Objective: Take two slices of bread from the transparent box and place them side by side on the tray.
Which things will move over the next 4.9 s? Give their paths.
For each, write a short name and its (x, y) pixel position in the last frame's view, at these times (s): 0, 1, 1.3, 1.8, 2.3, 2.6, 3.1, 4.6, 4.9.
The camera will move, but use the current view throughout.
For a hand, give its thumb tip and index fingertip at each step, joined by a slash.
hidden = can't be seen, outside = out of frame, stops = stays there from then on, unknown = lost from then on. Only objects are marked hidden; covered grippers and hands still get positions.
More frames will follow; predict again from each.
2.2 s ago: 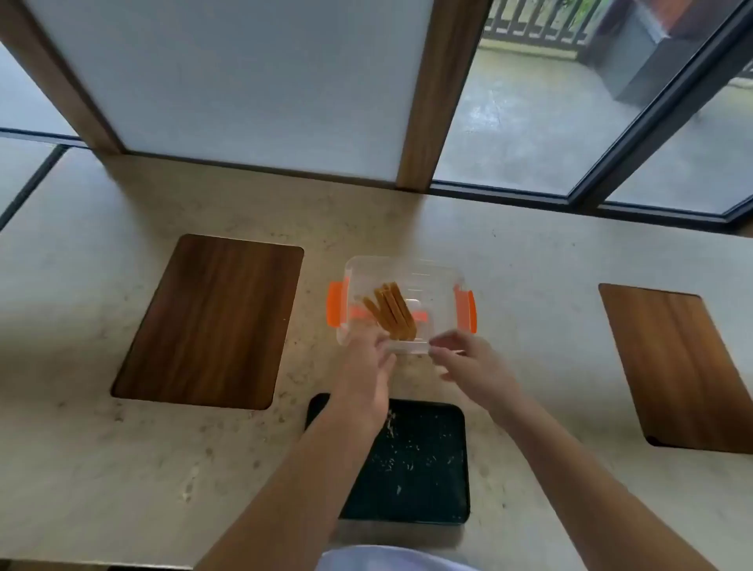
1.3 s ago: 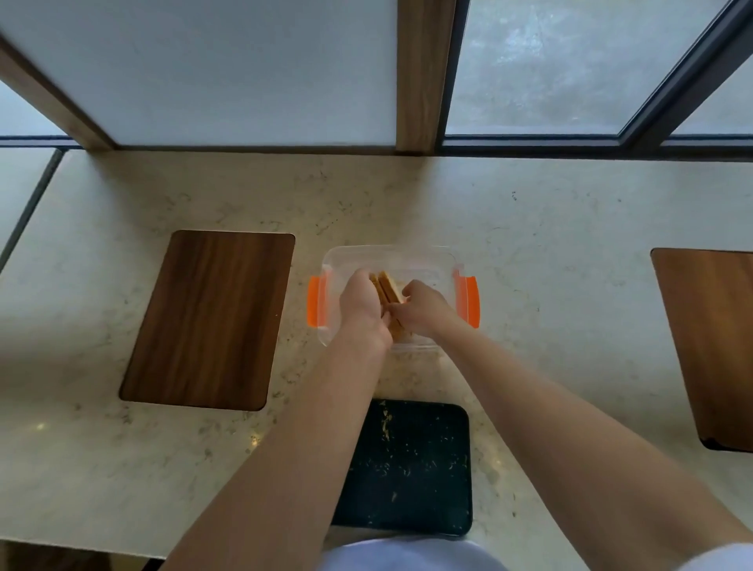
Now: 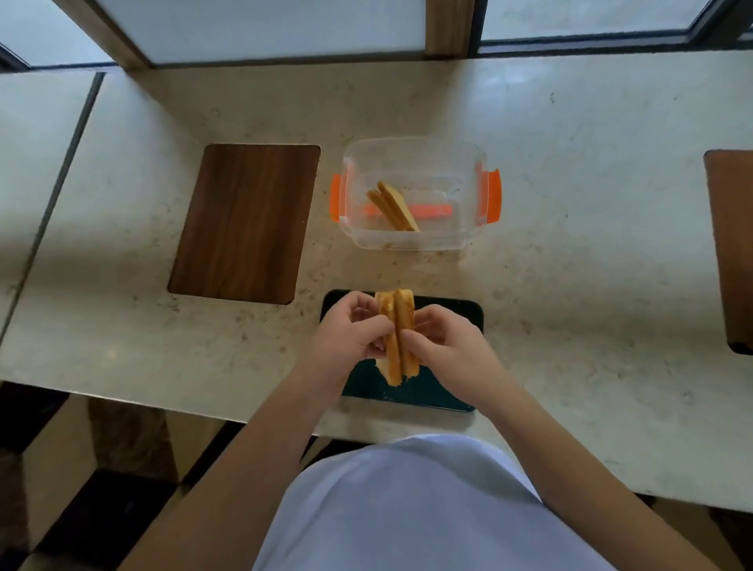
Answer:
browned heel slice of bread: (387, 337) (341, 346) (336, 335) (354, 324) (353, 318) stops
pale slice of bread: (407, 333) (373, 353) (388, 358) (402, 360) (408, 367) (419, 365) (408, 367) (342, 371) (331, 365)
left hand: (393, 324)/(387, 319) (325, 341)/(328, 328) (322, 331)/(321, 323) (344, 334)/(344, 335) (335, 331)/(340, 330) (347, 330)/(342, 333) (342, 326)/(342, 326) (318, 350)/(320, 342) (305, 350)/(309, 343)
right hand: (397, 328)/(399, 324) (402, 348)/(391, 349) (413, 358)/(406, 354) (426, 363)/(418, 360) (432, 371)/(425, 368) (438, 374)/(432, 362) (431, 374)/(422, 365) (358, 374)/(367, 372) (352, 360)/(358, 367)

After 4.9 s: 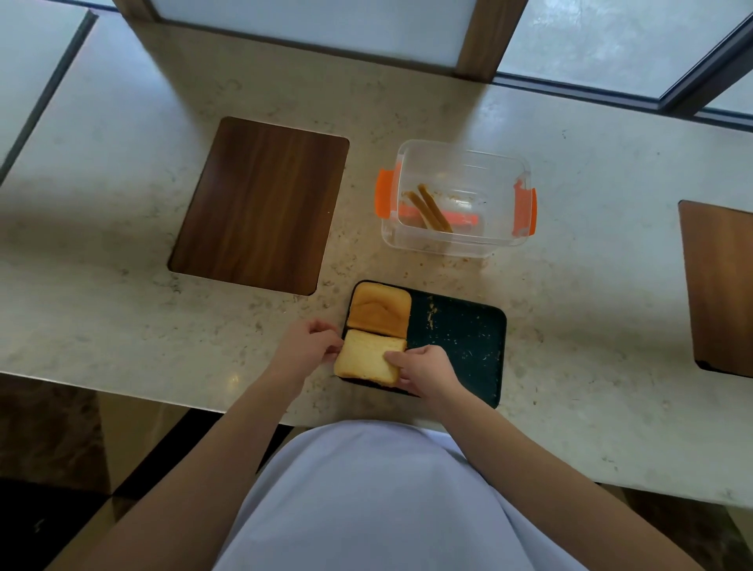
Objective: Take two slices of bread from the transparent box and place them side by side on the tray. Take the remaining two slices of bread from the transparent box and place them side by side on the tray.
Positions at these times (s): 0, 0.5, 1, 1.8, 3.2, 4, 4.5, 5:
pale slice of bread: (369, 358) (372, 358) (371, 358) (386, 361) stops
pale slice of bread: (424, 212) (424, 212) (424, 212) (424, 212) (424, 212) (453, 171) (429, 327) (405, 349)
pale slice of bread: (435, 207) (435, 207) (435, 207) (435, 207) (435, 207) (468, 163) (464, 329) (489, 331)
left hand: (337, 341)/(339, 335) (339, 341)/(344, 335) (346, 336)/(351, 334) (373, 365)/(384, 328) (430, 190)/(431, 189) (470, 164)/(469, 171) (433, 314)/(443, 311) (392, 343)/(396, 327)
right hand: (387, 355)/(394, 362) (402, 360)/(403, 352) (400, 356)/(398, 352) (402, 344)/(405, 330) (459, 191)/(460, 180) (455, 177)/(463, 184) (463, 345)/(457, 338) (497, 343)/(492, 345)

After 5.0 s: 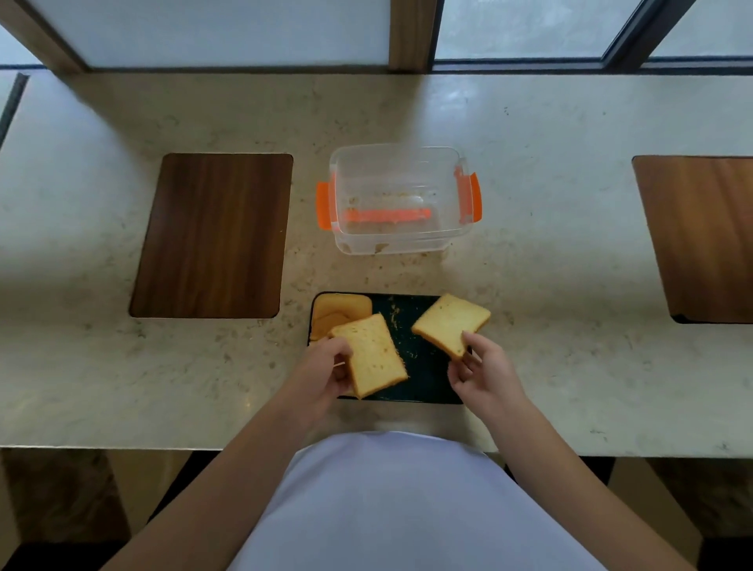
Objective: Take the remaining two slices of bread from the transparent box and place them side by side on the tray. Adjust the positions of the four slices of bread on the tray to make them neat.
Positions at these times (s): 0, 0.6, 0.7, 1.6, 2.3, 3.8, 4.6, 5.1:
pale slice of bread: (371, 356) (370, 350) (370, 349) (384, 357) (433, 378) (447, 378) (437, 368) (437, 368)
pale slice of bread: (451, 324) (438, 327) stops
left hand: (352, 353)/(355, 336) (352, 346)/(357, 332) (353, 346)/(358, 332) (366, 355)/(373, 340) (407, 372)/(407, 360) (422, 372)/(414, 352) (309, 355)/(315, 363) (299, 354)/(296, 341)
right hand: (459, 334)/(457, 337) (452, 315)/(454, 300) (451, 312)/(454, 291) (450, 347)/(447, 317) (458, 376)/(462, 372) (459, 394)/(459, 378) (461, 348)/(465, 326) (451, 340)/(461, 321)

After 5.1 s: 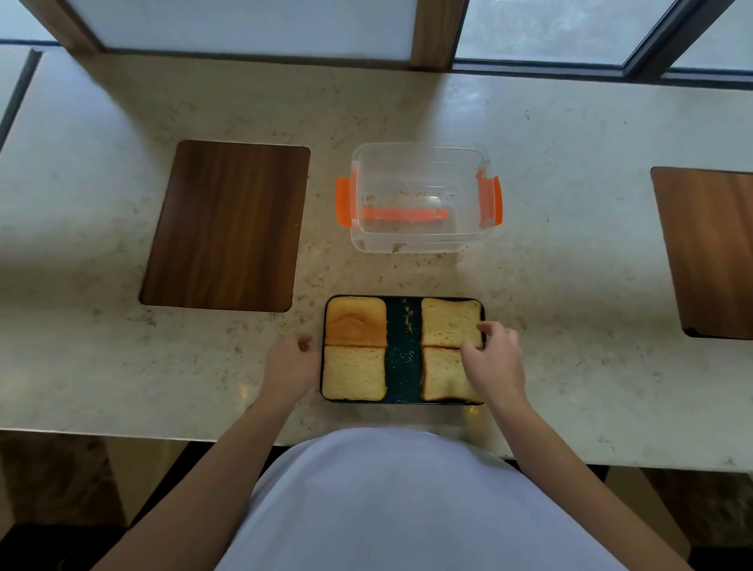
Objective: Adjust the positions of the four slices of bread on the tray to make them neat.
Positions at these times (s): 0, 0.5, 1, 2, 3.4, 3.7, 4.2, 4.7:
browned heel slice of bread: (355, 321) (355, 321) (360, 322) (374, 322) stops
pale slice of bread: (354, 373) (354, 373) (360, 375) (373, 374) (359, 360) (359, 360) (359, 360) (372, 374)
pale slice of bread: (449, 374) (449, 374) (449, 374) (449, 374) (449, 374) (464, 375) (453, 375) (464, 369)
left hand: (312, 350)/(309, 337) (309, 318)/(329, 335) (340, 320)/(345, 335) (356, 327)/(356, 330) (438, 331)/(430, 327) (443, 336)/(426, 334) (437, 336)/(424, 325) (344, 332)/(344, 335)
right hand: (466, 344)/(475, 325) (380, 355)/(389, 336) (384, 350)/(393, 335) (391, 353)/(402, 336) (481, 350)/(486, 338) (470, 348)/(481, 335) (458, 347)/(481, 329) (388, 342)/(402, 329)

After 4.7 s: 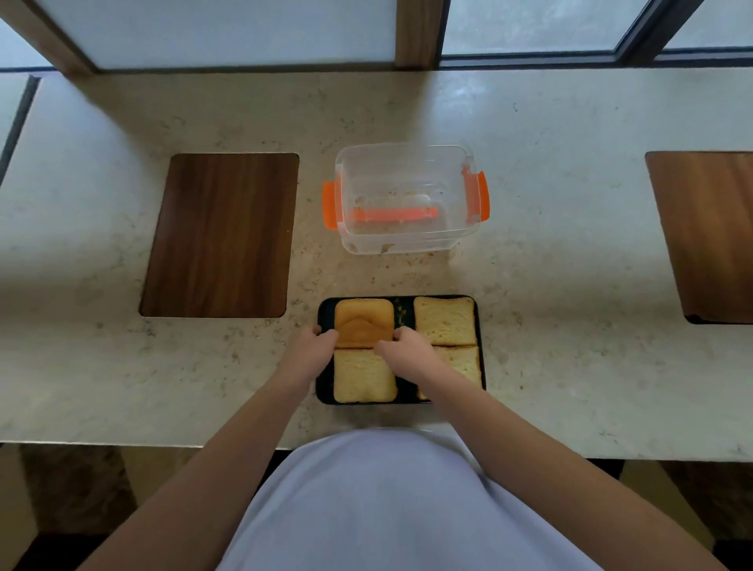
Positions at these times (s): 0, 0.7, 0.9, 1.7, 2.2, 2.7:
pale slice of bread: (365, 376) (364, 376) (362, 375) (351, 364) stops
pale slice of bread: (458, 367) (458, 367) (458, 367) (451, 375) (448, 374) (441, 374)
left hand: (335, 335)/(337, 338) (352, 337)/(346, 344) (349, 335)/(340, 341) (434, 342)/(420, 321) (420, 355)/(410, 329) (425, 345)/(402, 318)
right hand: (379, 343)/(395, 329) (378, 343)/(392, 330) (377, 342)/(391, 330) (467, 345)/(479, 336) (457, 343)/(465, 348) (449, 342)/(463, 339)

